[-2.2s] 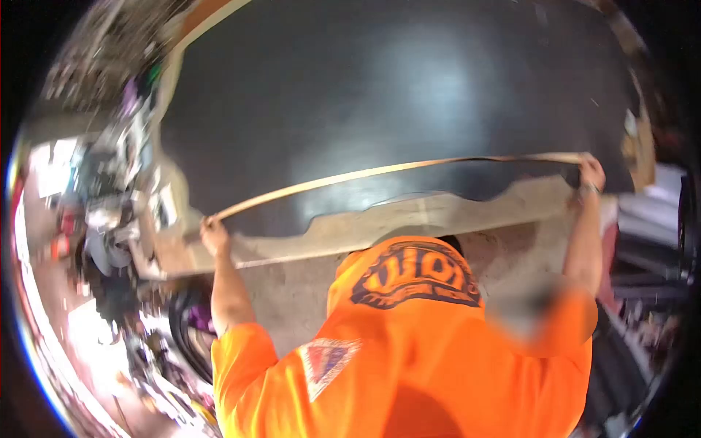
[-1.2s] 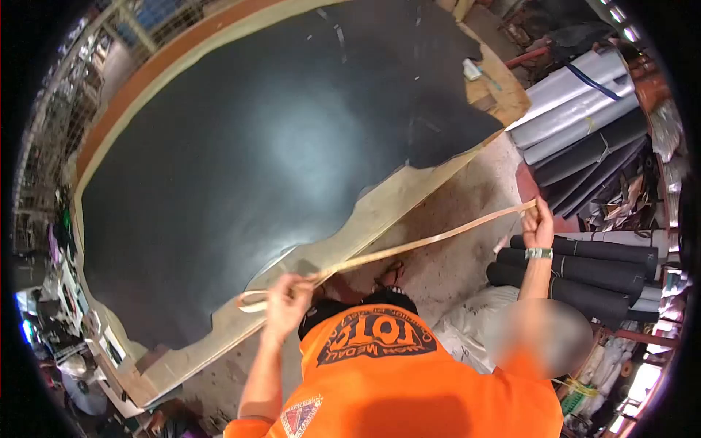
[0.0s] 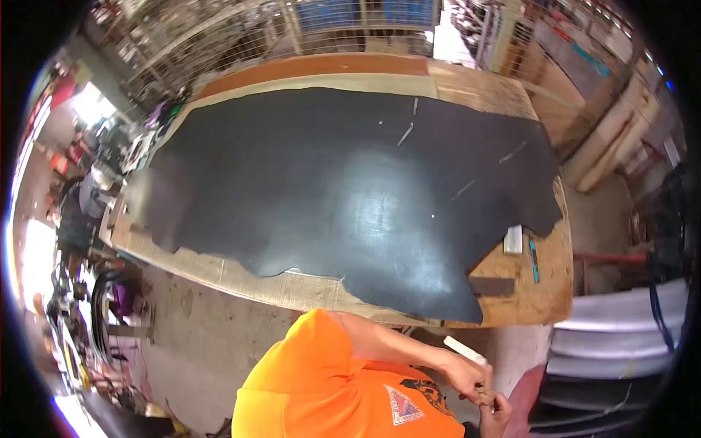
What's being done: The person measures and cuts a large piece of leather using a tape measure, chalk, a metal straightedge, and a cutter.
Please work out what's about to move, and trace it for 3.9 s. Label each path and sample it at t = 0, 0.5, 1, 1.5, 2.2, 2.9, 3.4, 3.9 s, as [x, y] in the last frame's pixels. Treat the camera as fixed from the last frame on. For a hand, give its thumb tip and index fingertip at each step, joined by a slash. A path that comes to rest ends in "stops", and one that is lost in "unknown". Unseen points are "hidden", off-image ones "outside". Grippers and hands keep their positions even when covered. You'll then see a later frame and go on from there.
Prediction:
tan tape measure: [467, 351] [479, 364] [460, 380] [343, 368] [259, 232] [218, 128] [232, 130] [230, 114]
left hand: [473, 405]/[466, 399] [467, 382]/[449, 381] [463, 399]/[451, 396] [302, 372]/[302, 369] [154, 250]/[154, 254] [172, 144]/[169, 138] [195, 137]/[190, 135] [195, 127]/[189, 127]
right hand: [481, 398]/[482, 394] [505, 365]/[513, 358] [463, 379]/[457, 374] [374, 382]/[383, 379] [478, 195]/[492, 196] [364, 128]/[371, 129] [356, 125]/[368, 127] [345, 111]/[358, 112]

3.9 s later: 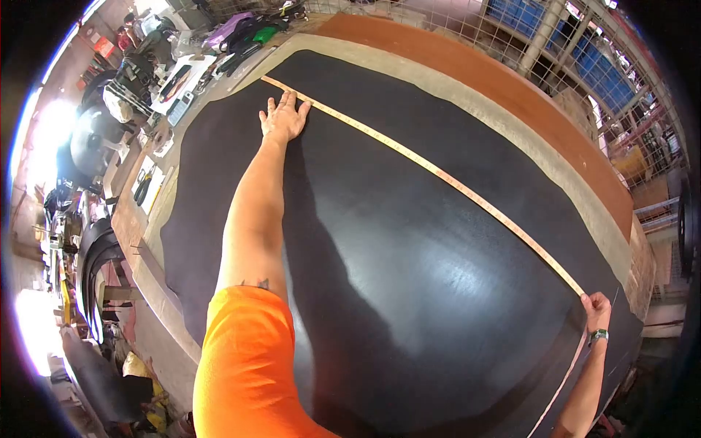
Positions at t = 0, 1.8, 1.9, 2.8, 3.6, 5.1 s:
large black leather hide: [405, 252] [405, 252] [405, 252] [405, 252] [405, 252] [586, 389]

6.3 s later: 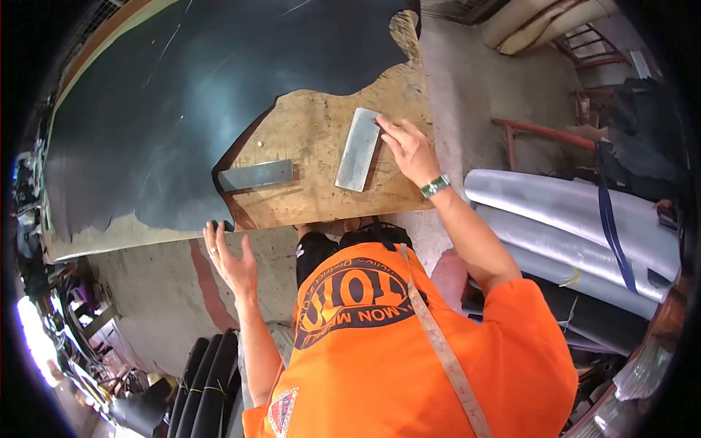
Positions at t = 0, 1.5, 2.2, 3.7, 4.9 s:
teal cutter knife: [379, 124] [379, 147] [380, 142] [108, 214] [123, 253]
left hand: [243, 239]/[221, 223] [373, 192]/[340, 176] [321, 241]/[301, 228] [125, 262]/[120, 257] [113, 221]/[110, 202]
right hand: [389, 139]/[380, 122] [387, 148]/[370, 134] [381, 136]/[395, 147] [104, 227]/[104, 208] [112, 243]/[117, 250]

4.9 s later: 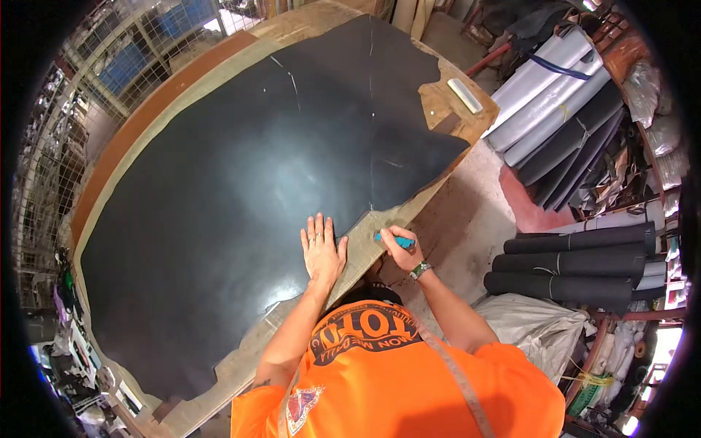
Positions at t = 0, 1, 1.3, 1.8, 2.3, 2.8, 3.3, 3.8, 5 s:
large black leather hide: [263, 197] [263, 197] [271, 194] [284, 174] [288, 171] [281, 154] [291, 164] [324, 139] [344, 89]
teal cutter knife: [396, 240] [397, 244] [395, 247] [392, 249] [392, 250] [391, 253] [426, 250] [499, 189] [475, 56]
left hand: [344, 238]/[328, 219] [345, 238]/[328, 218] [365, 225]/[348, 192] [367, 220]/[358, 188] [363, 220]/[358, 188] [358, 216]/[357, 189] [355, 213]/[353, 191] [404, 194]/[388, 173] [408, 157]/[391, 168]
right hand: [385, 231]/[387, 244] [388, 238]/[390, 235] [386, 239]/[389, 243] [386, 240]/[387, 248] [389, 241]/[389, 250] [388, 245]/[390, 254] [426, 240]/[420, 241] [500, 189]/[497, 184] [474, 57]/[474, 57]

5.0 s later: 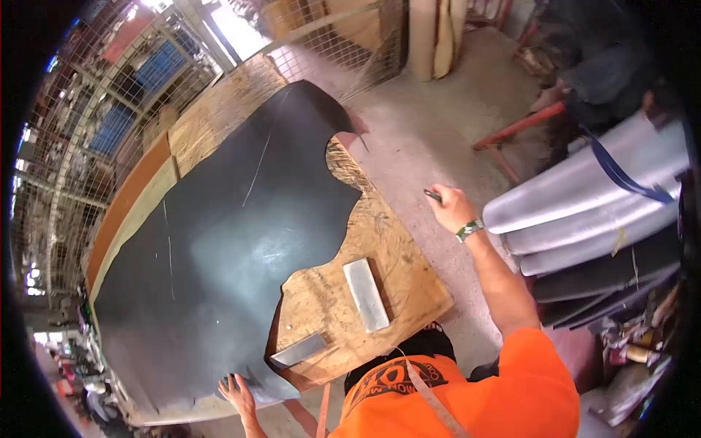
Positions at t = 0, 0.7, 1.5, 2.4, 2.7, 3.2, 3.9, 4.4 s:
large black leather hide: [214, 263] [223, 276] [226, 259] [223, 211] [213, 276] [217, 262] [211, 254] [198, 310]
teal cutter knife: [434, 196] [444, 194] [379, 144] [383, 91] [382, 81] [379, 73] [376, 76] [440, 67]
right hand: [429, 200]/[433, 196] [435, 198]/[437, 196] [370, 144]/[375, 155] [369, 81]/[381, 88] [364, 70]/[377, 77] [363, 69]/[368, 68] [358, 66]/[373, 69] [421, 45]/[412, 55]

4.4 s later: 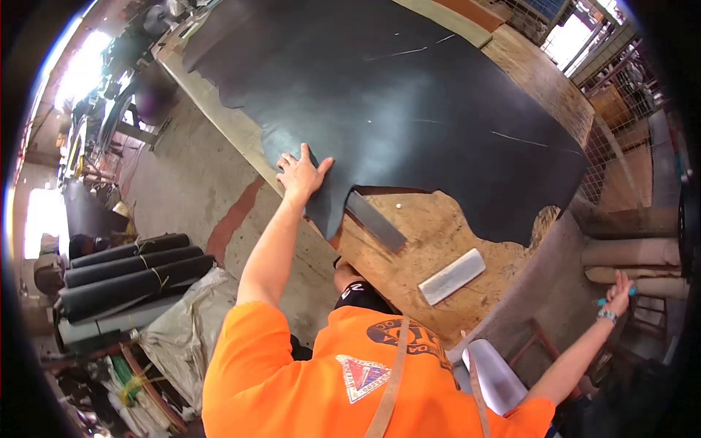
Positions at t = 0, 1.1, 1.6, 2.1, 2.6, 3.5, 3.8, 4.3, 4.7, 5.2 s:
large black leather hide: [378, 99] [298, 77] [268, 55] [276, 58] [284, 61] stops
teal cutter knife: [617, 296] [260, 265] [219, 138] [215, 134] [223, 128] [231, 127] [233, 129] [233, 130] [233, 129] [248, 126]
left hand: [330, 161]/[302, 144] [254, 130]/[267, 100] [244, 118]/[265, 97] [247, 117]/[264, 108] [259, 122]/[273, 119] [258, 122]/[267, 118] stops
right hand: [631, 280]/[623, 271] [265, 269]/[271, 258] [218, 132]/[226, 136] [215, 125]/[226, 133] [219, 125]/[229, 131] [228, 125]/[236, 129] [230, 125]/[238, 131] [231, 126]/[239, 131] [233, 125]/[240, 130] [244, 124]/[251, 129]

